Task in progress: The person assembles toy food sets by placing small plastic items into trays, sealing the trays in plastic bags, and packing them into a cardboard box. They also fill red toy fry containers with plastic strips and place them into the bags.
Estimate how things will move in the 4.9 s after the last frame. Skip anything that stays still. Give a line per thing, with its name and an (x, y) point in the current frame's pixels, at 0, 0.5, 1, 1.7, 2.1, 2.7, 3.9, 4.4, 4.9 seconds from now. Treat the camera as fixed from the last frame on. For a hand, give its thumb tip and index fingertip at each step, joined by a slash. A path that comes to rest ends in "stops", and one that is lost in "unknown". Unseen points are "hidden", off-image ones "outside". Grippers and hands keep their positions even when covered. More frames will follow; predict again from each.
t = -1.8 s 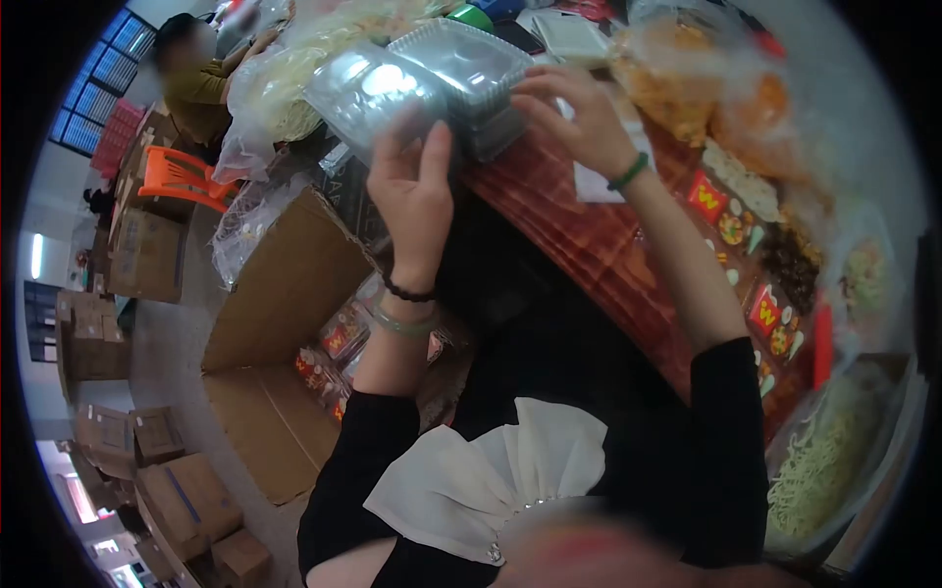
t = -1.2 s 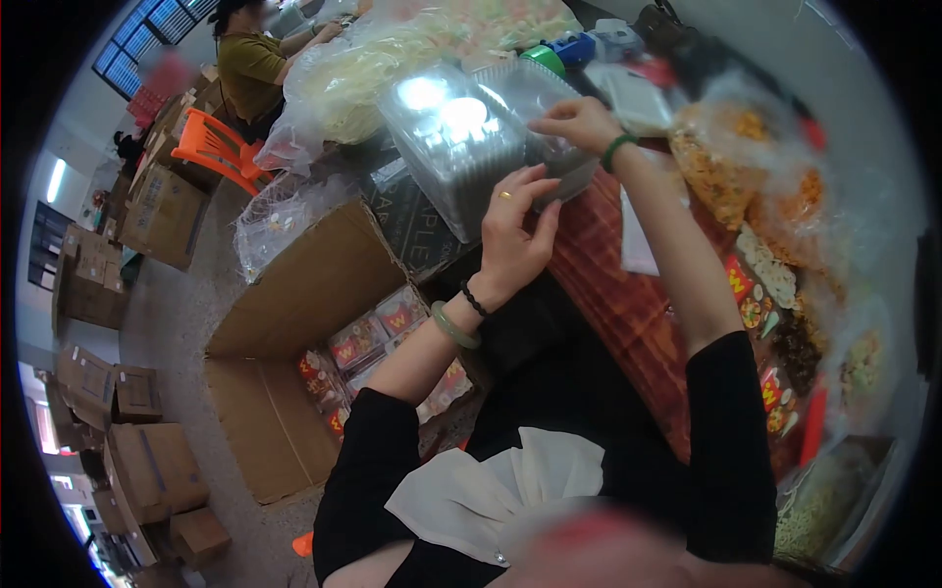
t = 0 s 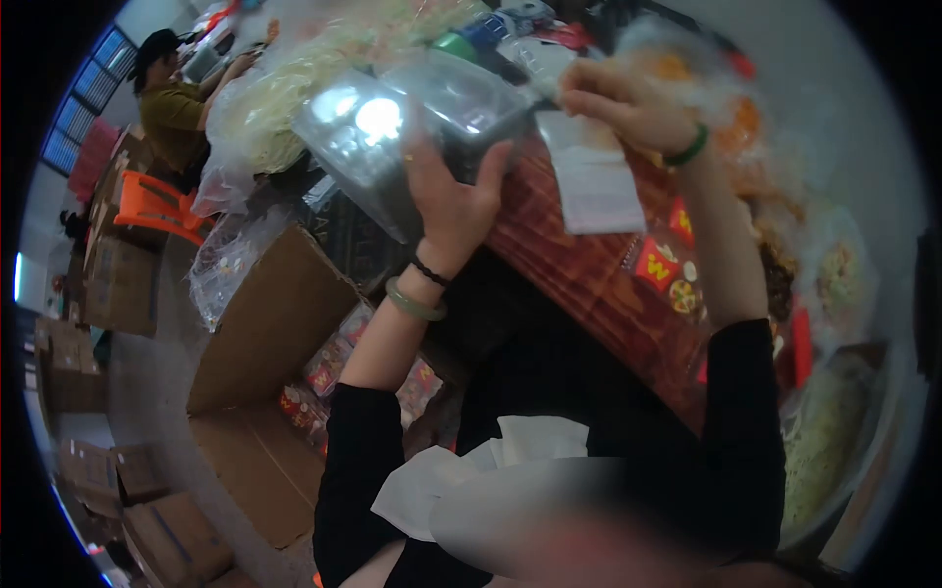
toy food tray with red fry box: (671, 279) (671, 279) (664, 283) (661, 284) (639, 262) (635, 259) (637, 250) (634, 263) (692, 313)
clear plastic tray lid: (474, 94) (695, 290) (675, 282) (671, 280) (651, 259) (644, 256) (644, 249) (640, 262) (705, 320)
clear plastic bag: hidden (601, 178) (601, 178) (601, 178) (601, 180) (607, 182) (617, 194) (624, 226) (694, 310)
left hand: (500, 144)/(419, 96) (673, 255)/(669, 250) (601, 221)/(600, 199) (601, 209)/(594, 193) (597, 205)/(592, 196) (606, 198)/(603, 184) (608, 241)/(608, 234) (617, 244)/(629, 227) (705, 365)/(728, 350)
right hand: (568, 102)/(565, 101) (682, 322)/(704, 243) (662, 311)/(673, 252) (657, 312)/(666, 255) (641, 286)/(642, 228) (635, 285)/(638, 228) (627, 272)/(647, 221) (643, 316)/(653, 256) (698, 314)/(713, 296)

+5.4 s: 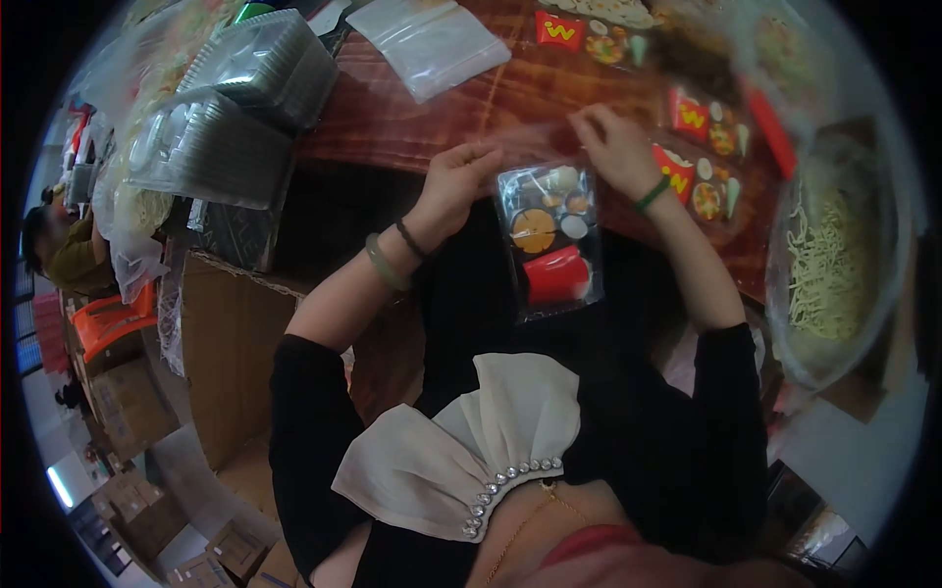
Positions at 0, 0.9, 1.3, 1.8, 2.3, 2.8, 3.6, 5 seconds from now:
toy food tray with red fry box: (549, 238) (541, 224) (542, 235) (536, 229) (552, 266) (543, 251) stops
toy food tray with red fry box: (589, 38) (589, 38) (589, 38) (589, 38) (589, 38) (589, 38) (589, 38) (572, 54)
clear plastic tray lid: (549, 238) (541, 224) (542, 235) (536, 229) (552, 266) (543, 251) stops
clear plastic tray lid: hidden hidden hidden hidden hidden (226, 65) (208, 69) (572, 52)
clear plastic bag: (549, 235) (541, 221) (541, 230) (536, 226) (552, 266) (543, 251) stops
left hand: (498, 153)/(506, 149) (483, 152)/(489, 147) (464, 182)/(470, 159) (512, 224)/(517, 199) (547, 297)/(565, 260) (426, 164)/(423, 132) (266, 95)/(217, 79) (462, 76)/(450, 57)
right hand: (569, 127)/(575, 140) (689, 70)/(675, 69) (599, 189)/(600, 189) (597, 183)/(592, 183) (588, 253)/(583, 229) (235, 77)/(249, 52) (242, 33)/(243, 23) (573, 87)/(573, 21)

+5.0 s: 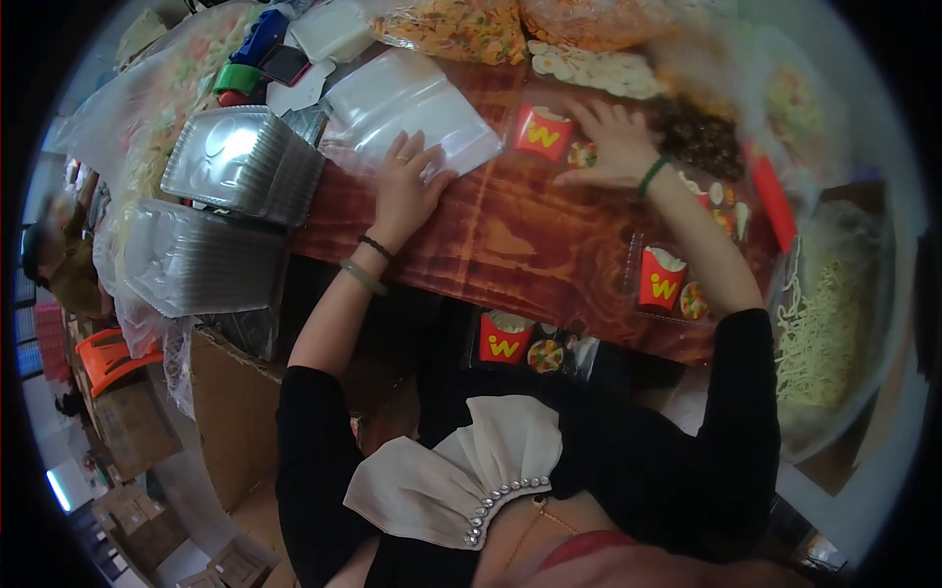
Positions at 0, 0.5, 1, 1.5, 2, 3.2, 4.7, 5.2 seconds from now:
toy food tray with red fry box: (567, 143) (568, 148) (570, 155) (524, 196) (535, 180) (531, 181) (533, 356) (535, 343)
clear plastic tray lid: (567, 143) (567, 148) (569, 155) (522, 198) (533, 182) (530, 184) (531, 362) (534, 347)
clear plastic bag: (415, 112) (415, 114) (410, 114) (425, 125) (437, 140) (512, 172) (530, 358) (534, 344)
left hand: (449, 173)/(436, 151) (442, 164)/(434, 151) (451, 141)/(437, 132) (453, 149)/(444, 141) (486, 168)/(489, 157) (527, 190)/(542, 162) (488, 256)/(502, 249) (482, 267)/(496, 257)
right hand: (566, 186)/(569, 102) (561, 188)/(566, 108) (571, 194)/(568, 117) (540, 230)/(508, 157) (538, 209)/(523, 126) (576, 235)/(565, 189) (486, 258)/(481, 245) (700, 136)/(690, 133)

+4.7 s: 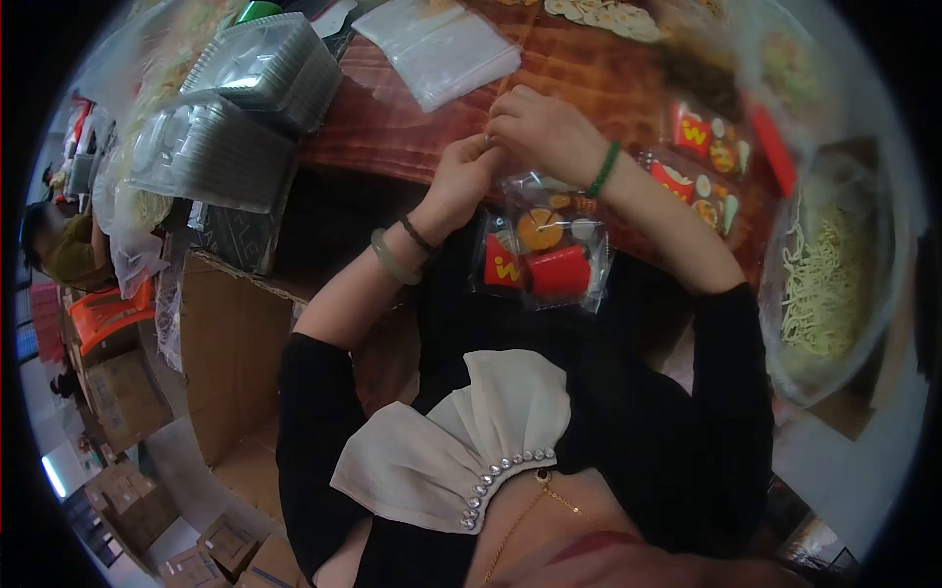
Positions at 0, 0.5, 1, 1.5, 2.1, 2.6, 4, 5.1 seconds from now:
toy food tray with red fry box: (551, 243) (552, 230) (559, 241) (597, 237) (535, 264) stops
clear plastic tray lid: (551, 243) (552, 230) (559, 241) (597, 237) (535, 264) stops
clear plastic tray lid: hidden hidden hidden hidden hidden (228, 64) (212, 69) (685, 201)
clear plastic bag: (549, 238) (552, 227) (558, 236) (597, 237) (535, 264) stops
left hand: (505, 143)/(518, 142) (499, 152)/(512, 148) (496, 196)/(506, 164) (549, 282)/(574, 265) (505, 264)/(480, 224) (418, 206)/(403, 161) (268, 93)/(224, 79) (632, 250)/(648, 248)
right hand: (504, 139)/(501, 126) (697, 48)/(688, 44) (614, 193)/(618, 195) (677, 174)/(625, 190) (439, 148)/(433, 119) (240, 86)/(267, 63) (238, 27)/(242, 20) (703, 250)/(699, 172)

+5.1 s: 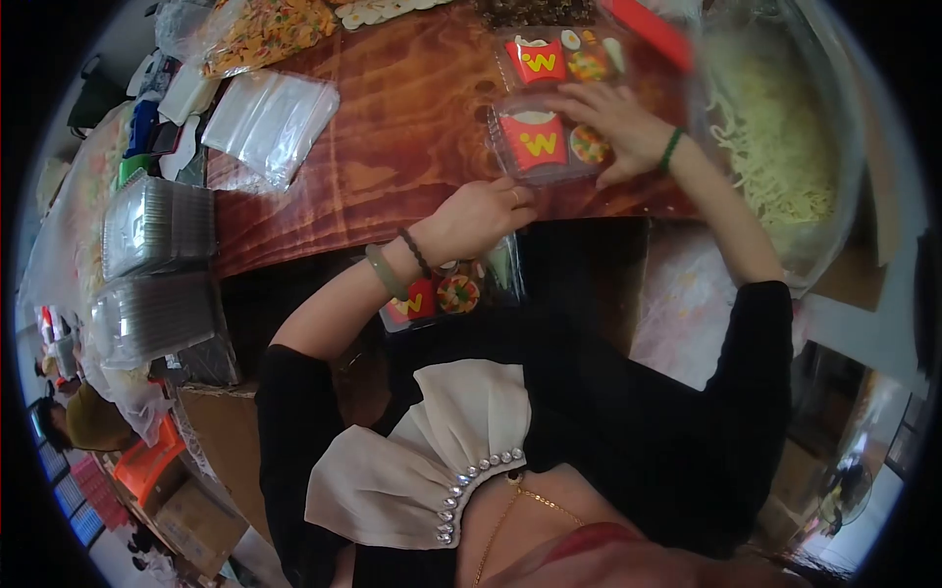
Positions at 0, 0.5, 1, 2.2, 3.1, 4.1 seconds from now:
toy food tray with red fry box: (559, 141) (537, 147) (416, 135) (352, 124) (332, 106) (293, 116)
clear plastic tray lid: (556, 138) (536, 146) (419, 134) (360, 122) (341, 105) (310, 109)
clear plastic bag: (272, 125) (272, 125) (264, 122) (269, 122) (256, 122) (295, 116)
left hand: (514, 222)/(531, 212) (592, 274)/(626, 257) (292, 129)/(281, 128) (283, 119)/(277, 121) (283, 128)/(282, 124) (365, 123)/(378, 89)
right hand: (607, 177)/(554, 101) (568, 195)/(528, 112) (446, 178)/(412, 96) (391, 145)/(339, 92) (359, 127)/(320, 82) (373, 102)/(356, 59)

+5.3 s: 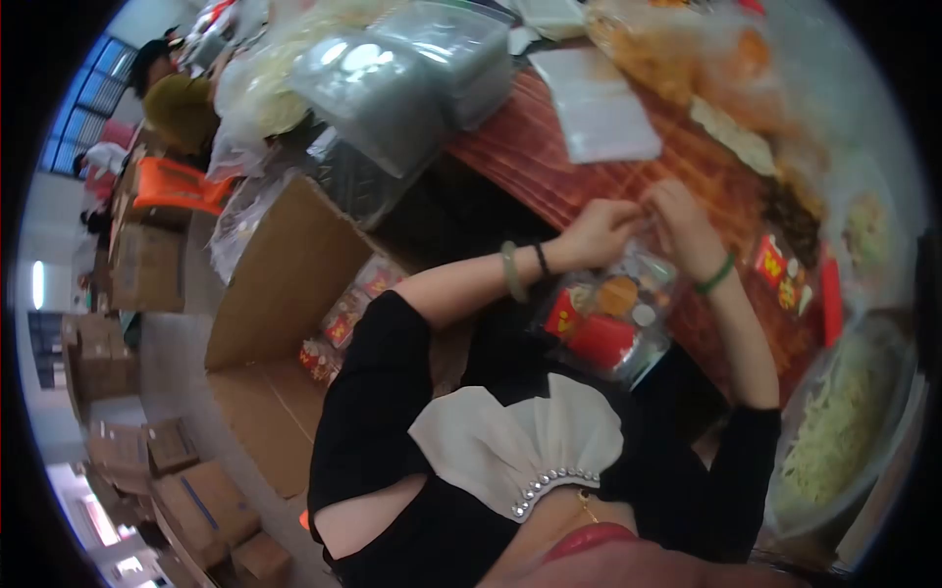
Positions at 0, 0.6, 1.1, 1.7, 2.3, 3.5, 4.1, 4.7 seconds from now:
toy food tray with red fry box: (618, 312) (626, 323) (620, 330) (667, 325) (613, 346) (587, 304) stops
clear plastic tray lid: (618, 312) (626, 323) (620, 330) (667, 325) (613, 346) (587, 304) stops
clear plastic bag: (620, 307) (627, 320) (621, 326) (667, 325) (613, 346) (587, 304) stops
left hand: (640, 224)/(646, 222) (635, 263)/(638, 249) (613, 218)/(625, 229) (661, 391)/(686, 389) (594, 334)/(625, 301) (530, 146)/(530, 123) (504, 136)/(511, 119) (489, 119)/(492, 103)
right hand: (651, 213)/(651, 203) (692, 282)/(692, 260) (683, 300)/(690, 303) (775, 292)/(704, 286) (620, 207)/(623, 171) (447, 35)/(445, 31) (396, 39)/(413, 27) (389, 46)/(398, 44)

